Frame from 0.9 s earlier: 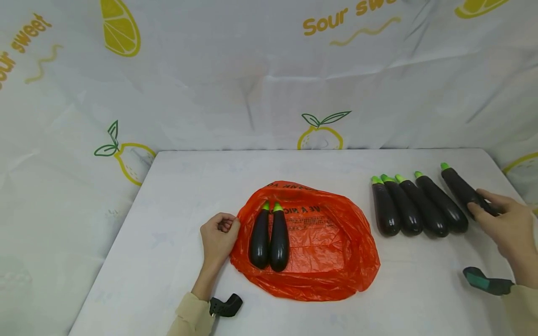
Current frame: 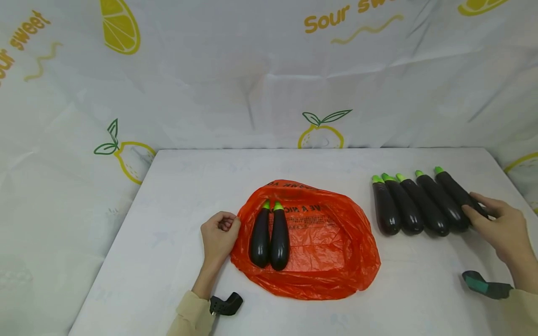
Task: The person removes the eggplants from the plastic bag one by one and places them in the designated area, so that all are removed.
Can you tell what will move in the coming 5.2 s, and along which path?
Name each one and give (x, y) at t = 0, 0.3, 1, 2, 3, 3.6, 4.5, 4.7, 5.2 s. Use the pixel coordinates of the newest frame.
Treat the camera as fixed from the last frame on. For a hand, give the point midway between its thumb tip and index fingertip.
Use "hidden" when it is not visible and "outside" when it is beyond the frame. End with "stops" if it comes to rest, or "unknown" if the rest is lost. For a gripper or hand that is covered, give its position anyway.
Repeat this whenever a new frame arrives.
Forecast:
right hand: (482, 201) (482, 203) (482, 201) (482, 196) (418, 200) (399, 205) (374, 208) (369, 209) (356, 211)

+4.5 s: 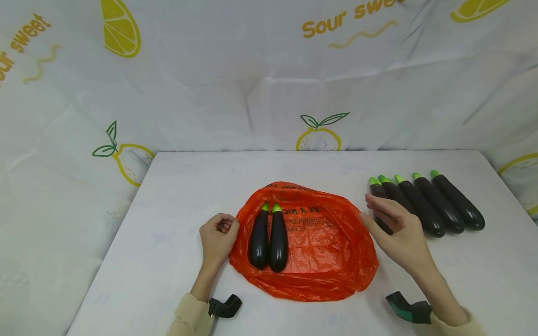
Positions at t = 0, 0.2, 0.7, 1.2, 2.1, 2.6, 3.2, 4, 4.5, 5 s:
dark purple eggplant with green stem: (278, 240) (278, 240) (278, 240) (278, 240) (278, 240) (278, 240) (278, 240) (279, 240) (286, 239) (302, 234)
right hand: (371, 210) (366, 210) (354, 212) (344, 214) (320, 221) (297, 231) (285, 236) (284, 237) (293, 236) (308, 232)

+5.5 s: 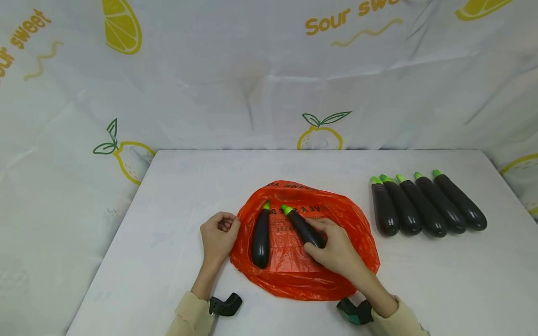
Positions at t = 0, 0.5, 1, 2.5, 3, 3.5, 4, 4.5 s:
dark purple eggplant with green stem: (308, 234) (309, 233) (310, 233) (356, 239) (370, 245) (380, 250) (395, 261) (409, 272)
right hand: (311, 232) (311, 231) (313, 230) (362, 237) (377, 243) (388, 248) (404, 259) (419, 271)

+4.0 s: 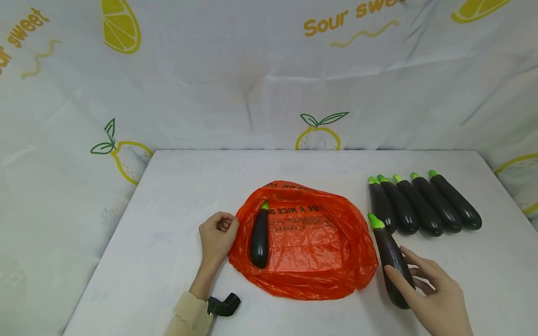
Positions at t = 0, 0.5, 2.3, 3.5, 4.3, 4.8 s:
dark purple eggplant with green stem: (393, 260) (406, 271) (414, 277) (412, 273) stops
right hand: (401, 258) (416, 270) (428, 277) (420, 270) (426, 267) (425, 258)

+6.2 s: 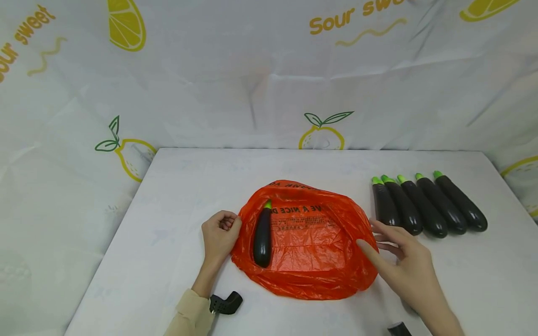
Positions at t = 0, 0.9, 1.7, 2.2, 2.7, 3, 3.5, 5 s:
right hand: (371, 233) (330, 229) (305, 232) (285, 237) (274, 235) (270, 234) (268, 235) (276, 237)

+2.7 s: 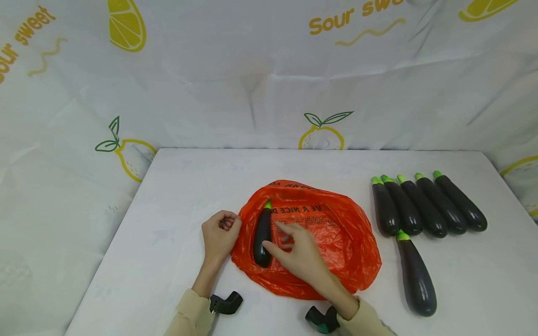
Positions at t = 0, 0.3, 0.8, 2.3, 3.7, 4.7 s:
dark purple eggplant with green stem: (263, 235) (263, 235) (263, 235) (271, 237) (294, 237) (322, 238)
right hand: (274, 235) (270, 234) (268, 235) (276, 237) (299, 240) (328, 245)

